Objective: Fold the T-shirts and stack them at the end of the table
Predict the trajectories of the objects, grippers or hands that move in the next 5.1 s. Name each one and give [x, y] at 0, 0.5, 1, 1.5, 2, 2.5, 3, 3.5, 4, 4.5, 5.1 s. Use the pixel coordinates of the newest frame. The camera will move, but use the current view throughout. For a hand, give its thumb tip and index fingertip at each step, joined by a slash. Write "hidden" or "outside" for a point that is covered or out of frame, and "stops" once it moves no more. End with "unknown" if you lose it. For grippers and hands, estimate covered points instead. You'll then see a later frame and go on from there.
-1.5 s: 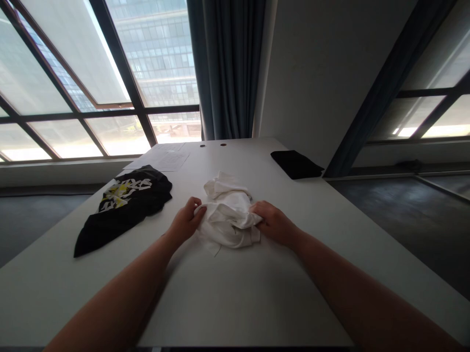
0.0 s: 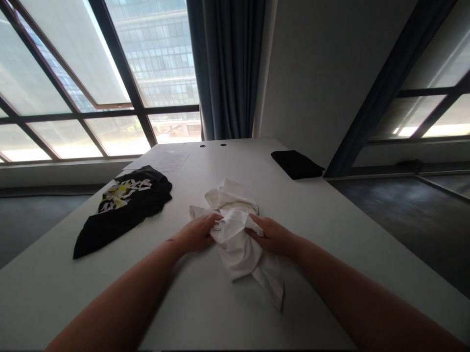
white T-shirt: [239, 235] [248, 231] [244, 225] [237, 219] [236, 215] [232, 206] [238, 206] [241, 210] [236, 221] [240, 223] [239, 216]
left hand: [213, 235]/[221, 222] [177, 206]/[182, 198] [167, 193]/[167, 195] [179, 204]/[176, 200] [207, 226]/[210, 214] [190, 202]/[189, 204] [173, 195]/[173, 196] [209, 216]/[212, 216] [190, 198]/[188, 207] [204, 230]/[194, 229] [197, 214]/[199, 204]
right hand: [245, 231]/[240, 226] [257, 239]/[255, 237] [290, 215]/[278, 212] [281, 193]/[283, 190] [256, 237]/[247, 215] [269, 201]/[273, 204] [289, 189]/[289, 184] [255, 217]/[254, 220] [265, 213]/[264, 214] [268, 220]/[268, 224] [266, 220]/[257, 211]

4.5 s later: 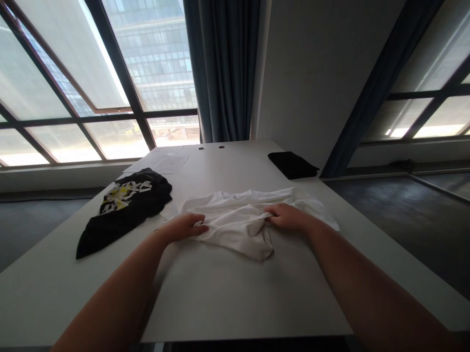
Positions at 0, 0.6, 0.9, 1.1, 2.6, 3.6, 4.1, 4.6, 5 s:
white T-shirt: [239, 221] [238, 214] [238, 219] [237, 223] [250, 243] [250, 235] [254, 235] [251, 235] [248, 232]
left hand: [204, 228]/[195, 227] [198, 213]/[199, 204] [209, 219]/[206, 216] [211, 232]/[211, 228] [203, 219]/[203, 209] [217, 201]/[215, 193] [183, 209]/[177, 205] unknown
right hand: [265, 217]/[266, 222] [263, 218]/[255, 209] [254, 230]/[242, 216] [251, 234]/[243, 227] [275, 210]/[278, 201] [259, 198]/[261, 189] [273, 205]/[275, 195] [278, 208]/[280, 197] [244, 243]/[235, 239]

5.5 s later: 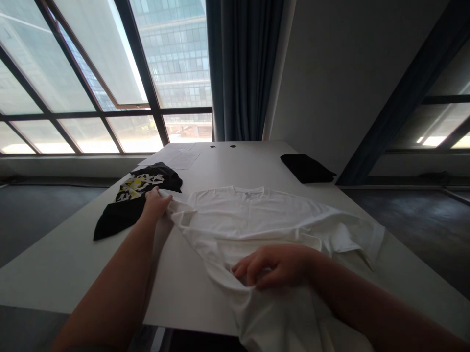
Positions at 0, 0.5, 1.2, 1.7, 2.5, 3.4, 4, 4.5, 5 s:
white T-shirt: [257, 249] [254, 260] [255, 260] [254, 262] [256, 256] [257, 253] [252, 248] [252, 250] [253, 252]
left hand: [170, 195]/[158, 187] [189, 212]/[182, 211] [202, 212]/[200, 214] [213, 223]/[213, 209] [217, 203]/[212, 194] [228, 232]/[229, 216] [235, 245]/[242, 224] [231, 234]/[236, 219] [230, 234]/[235, 220]
right hand: [258, 291]/[251, 297] [248, 257]/[234, 238] [249, 257]/[236, 238] unknown

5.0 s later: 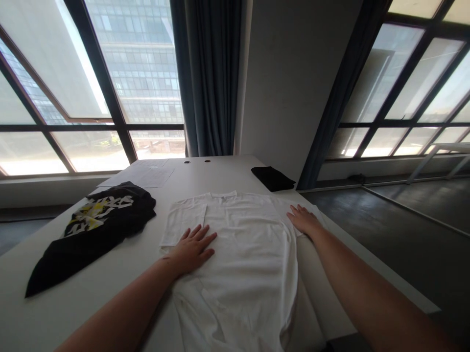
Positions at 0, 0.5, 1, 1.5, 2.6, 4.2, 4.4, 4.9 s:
left hand: [212, 251]/[216, 235] [235, 307]/[246, 288] [233, 307]/[239, 299] [233, 299]/[234, 295] [198, 234]/[196, 222] [200, 236]/[199, 222] stops
right hand: [288, 213]/[291, 207] [271, 250]/[264, 234] [284, 240]/[276, 232] [279, 239]/[279, 242] [250, 226]/[250, 214] unknown

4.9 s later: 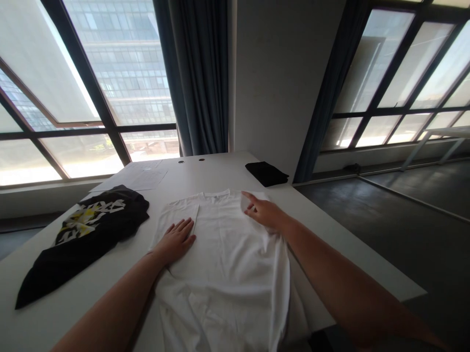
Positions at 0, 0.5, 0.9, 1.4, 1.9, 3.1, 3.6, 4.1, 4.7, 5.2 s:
white T-shirt: [224, 266] [226, 265] [222, 259] [218, 241] [216, 225] [210, 235] [207, 239] [214, 251] stops
right hand: [249, 210]/[245, 193] [242, 219]/[241, 208] [236, 211]/[235, 202] [227, 194]/[226, 188] [228, 187]/[226, 181] [271, 246]/[256, 237] [272, 249]/[263, 254] [323, 272]/[312, 272] [290, 291]/[276, 265] [299, 297]/[283, 268]

